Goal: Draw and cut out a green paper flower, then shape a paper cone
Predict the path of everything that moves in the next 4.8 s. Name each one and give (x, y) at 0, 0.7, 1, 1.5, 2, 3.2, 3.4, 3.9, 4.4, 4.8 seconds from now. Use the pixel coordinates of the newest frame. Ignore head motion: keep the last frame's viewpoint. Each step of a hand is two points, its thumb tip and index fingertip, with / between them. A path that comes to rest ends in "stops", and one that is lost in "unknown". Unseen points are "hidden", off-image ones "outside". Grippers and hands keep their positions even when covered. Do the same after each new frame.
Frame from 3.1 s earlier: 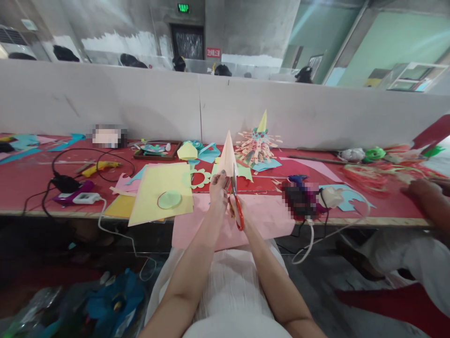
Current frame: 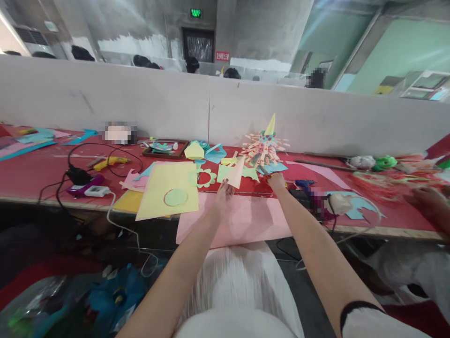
pale pink paper cone: (236, 174) (237, 177) (238, 178) (237, 174) (243, 172) (245, 170) (244, 170) (247, 173) (243, 172) (243, 172)
left hand: (229, 181)/(226, 180) (229, 182)/(229, 178) (229, 180)/(226, 177) (229, 179)/(227, 176) (236, 181)/(232, 183) (239, 182)/(237, 184) (240, 183)/(237, 187) (243, 188)/(237, 188) (236, 186)/(238, 183) (237, 186)/(239, 183)
right hand: (268, 177)/(271, 175) (245, 179)/(239, 182) (246, 179)/(242, 184) (244, 179)/(235, 189) (242, 183)/(243, 185) (245, 182)/(247, 185) (243, 182)/(244, 185) (248, 179)/(245, 186) (242, 181)/(242, 185) (241, 182)/(241, 186)

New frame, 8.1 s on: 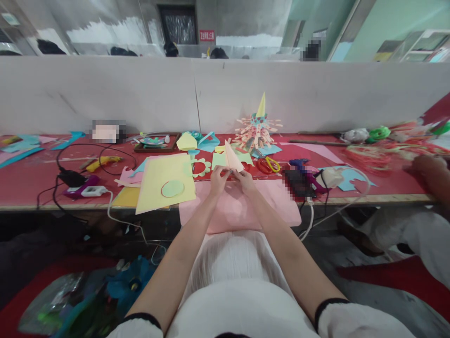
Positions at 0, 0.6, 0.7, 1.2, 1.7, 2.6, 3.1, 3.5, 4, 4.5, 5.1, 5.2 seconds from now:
pale pink paper cone: (232, 159) (231, 161) (230, 161) (231, 161) (230, 160) (226, 165) (223, 167) stops
left hand: (230, 170)/(229, 171) (228, 170)/(227, 171) (228, 171)/(227, 170) (228, 170)/(227, 171) (229, 170)/(228, 171) (228, 168)/(224, 165) stops

